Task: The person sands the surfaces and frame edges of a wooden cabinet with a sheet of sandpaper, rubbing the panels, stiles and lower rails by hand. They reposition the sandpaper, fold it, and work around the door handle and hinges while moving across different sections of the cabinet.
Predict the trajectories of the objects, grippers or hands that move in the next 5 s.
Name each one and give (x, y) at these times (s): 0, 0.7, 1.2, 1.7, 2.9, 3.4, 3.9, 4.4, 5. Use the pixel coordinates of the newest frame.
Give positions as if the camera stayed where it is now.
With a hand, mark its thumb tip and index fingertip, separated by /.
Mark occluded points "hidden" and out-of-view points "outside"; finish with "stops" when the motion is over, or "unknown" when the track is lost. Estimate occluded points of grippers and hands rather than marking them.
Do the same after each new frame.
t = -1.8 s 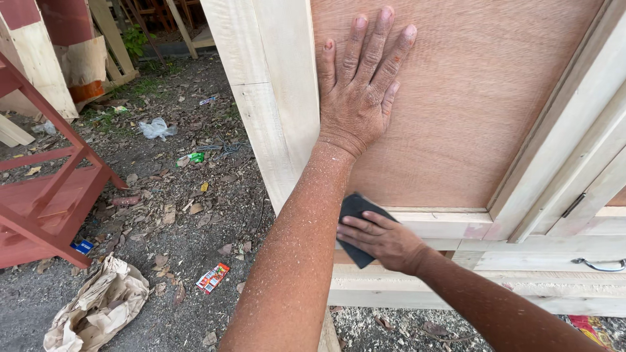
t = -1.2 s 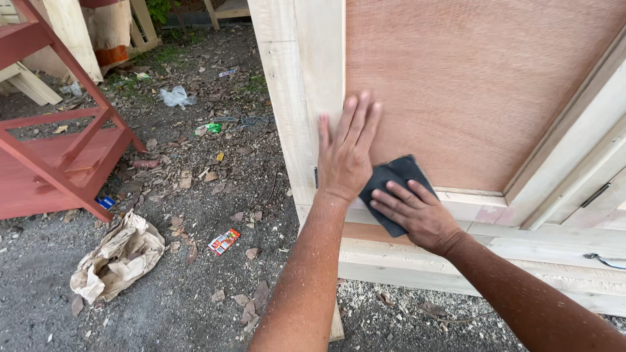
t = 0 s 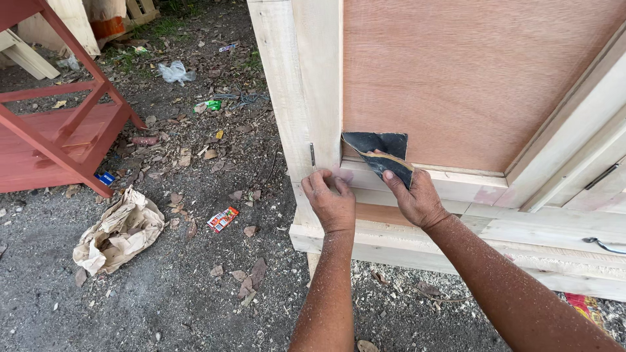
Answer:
left hand: (335, 175)/(327, 167) (336, 177)/(327, 174) (335, 178)/(330, 177) (337, 176)/(329, 175) (338, 180)/(333, 177) (336, 179)/(330, 180) (339, 182)/(334, 180) stops
right hand: (384, 171)/(378, 157) (382, 174)/(375, 159) (381, 176)/(373, 160) stops

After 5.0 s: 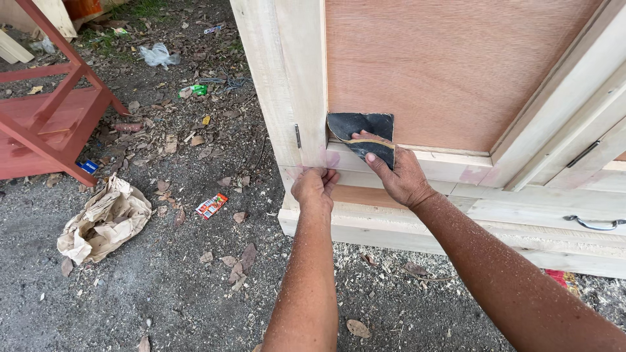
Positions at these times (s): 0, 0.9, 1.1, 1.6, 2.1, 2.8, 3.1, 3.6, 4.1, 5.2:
left hand: (324, 158)/(321, 157) (325, 159)/(322, 157) (324, 160)/(323, 157) (326, 160)/(322, 156) (342, 152)/(334, 152) (339, 154)/(330, 153) (339, 155)/(333, 152) (336, 156)/(326, 158) (297, 155)/(292, 159) (301, 153)/(296, 153)

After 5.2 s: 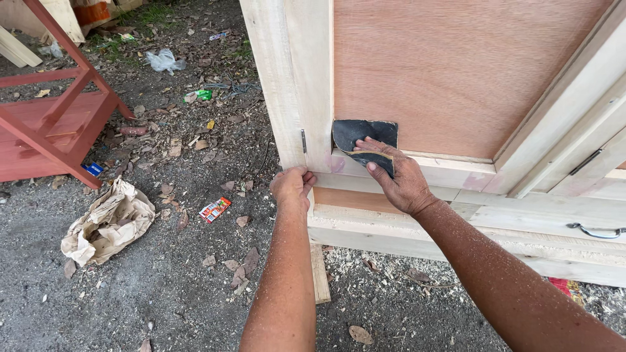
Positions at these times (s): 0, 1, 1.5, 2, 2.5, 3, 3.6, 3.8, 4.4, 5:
dark gray sandpaper sheet: (368, 143) (367, 144) (365, 161) (383, 140) (292, 170) (309, 165) (355, 172) (353, 162) (376, 160) (240, 177)
left hand: (306, 158)/(302, 157) (305, 161)/(300, 159) (323, 146)/(348, 142) (382, 143)/(380, 134) (295, 175)/(264, 155) (332, 155)/(290, 141) (382, 165)/(341, 148) (370, 167)/(357, 149) (332, 193)/(364, 152) (231, 200)/(207, 188)
right hand: (363, 163)/(356, 148) (363, 163)/(356, 146) (394, 147)/(375, 150) (403, 132)/(386, 139) (430, 121)/(405, 131) (438, 117)/(408, 131) (438, 116)/(405, 133) (406, 140)/(390, 135) (401, 134)/(393, 129) (412, 129)/(399, 137)

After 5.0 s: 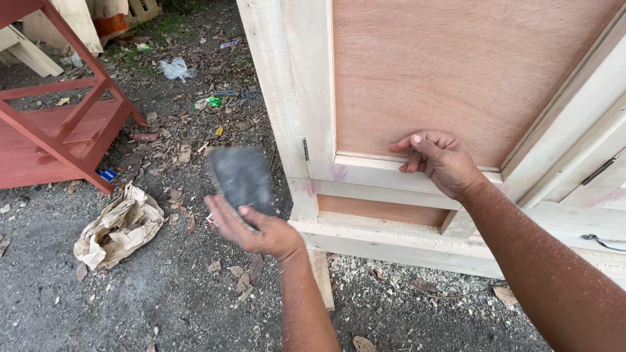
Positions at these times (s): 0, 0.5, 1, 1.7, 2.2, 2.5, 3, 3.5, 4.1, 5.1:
dark gray sandpaper sheet: (242, 183) (323, 186) (304, 182) (264, 135) (259, 136) (268, 154) (284, 149) (277, 142) (267, 140) (298, 137)
left hand: (232, 206)/(209, 194) (342, 165)/(334, 160) (302, 166)/(294, 162) (293, 132)/(286, 123) (281, 124)/(272, 116) (275, 137)/(265, 130) (269, 126)/(259, 119) (270, 128)/(262, 122) (277, 122)/(269, 120) (330, 143)/(333, 134)
right hand: (415, 136)/(402, 143) (415, 136)/(402, 144) (418, 135)/(403, 145) (412, 136)/(398, 148) (384, 152)/(384, 159) stops

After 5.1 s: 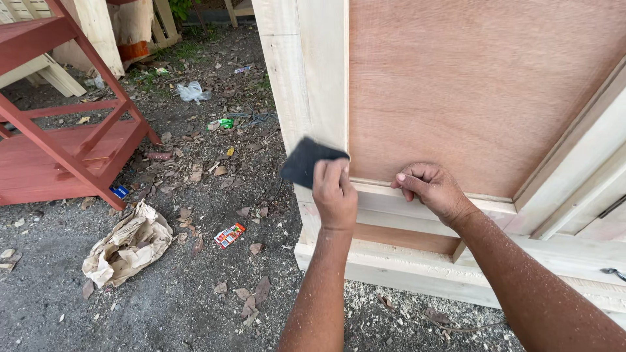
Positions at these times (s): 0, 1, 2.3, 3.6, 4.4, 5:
dark gray sandpaper sheet: (313, 163) (309, 162) (307, 173) (306, 171) (314, 181) (306, 156)
left hand: (344, 170)/(347, 162) (342, 175)/(347, 164) (337, 180)/(342, 172) (336, 183)/(340, 173) (346, 189)/(350, 182) (339, 166)/(341, 160)

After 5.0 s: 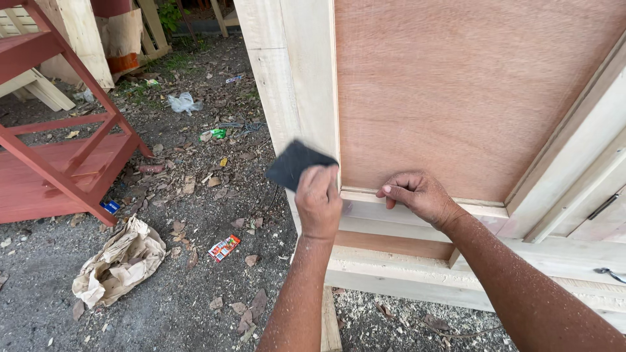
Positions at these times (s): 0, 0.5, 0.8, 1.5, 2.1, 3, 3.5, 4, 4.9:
dark gray sandpaper sheet: (300, 166) (296, 142) (304, 184) (285, 127) (307, 171) (294, 117) (258, 115) (274, 156) (288, 232)
left hand: (333, 175)/(335, 168) (328, 157)/(333, 147) (338, 187)/(345, 180) (320, 148)/(324, 142) (340, 178)/(345, 168) (332, 137)/(334, 123) (293, 123)/(293, 111) (324, 165)/(292, 136) (284, 217)/(287, 214)
right hand: (384, 188)/(380, 199) (384, 186)/(380, 197) (383, 185)/(379, 197) (384, 186)/(381, 198) (382, 186)/(381, 199) (382, 187)/(380, 200) (383, 185)/(381, 199) (383, 185)/(381, 199) (368, 181)/(363, 193)

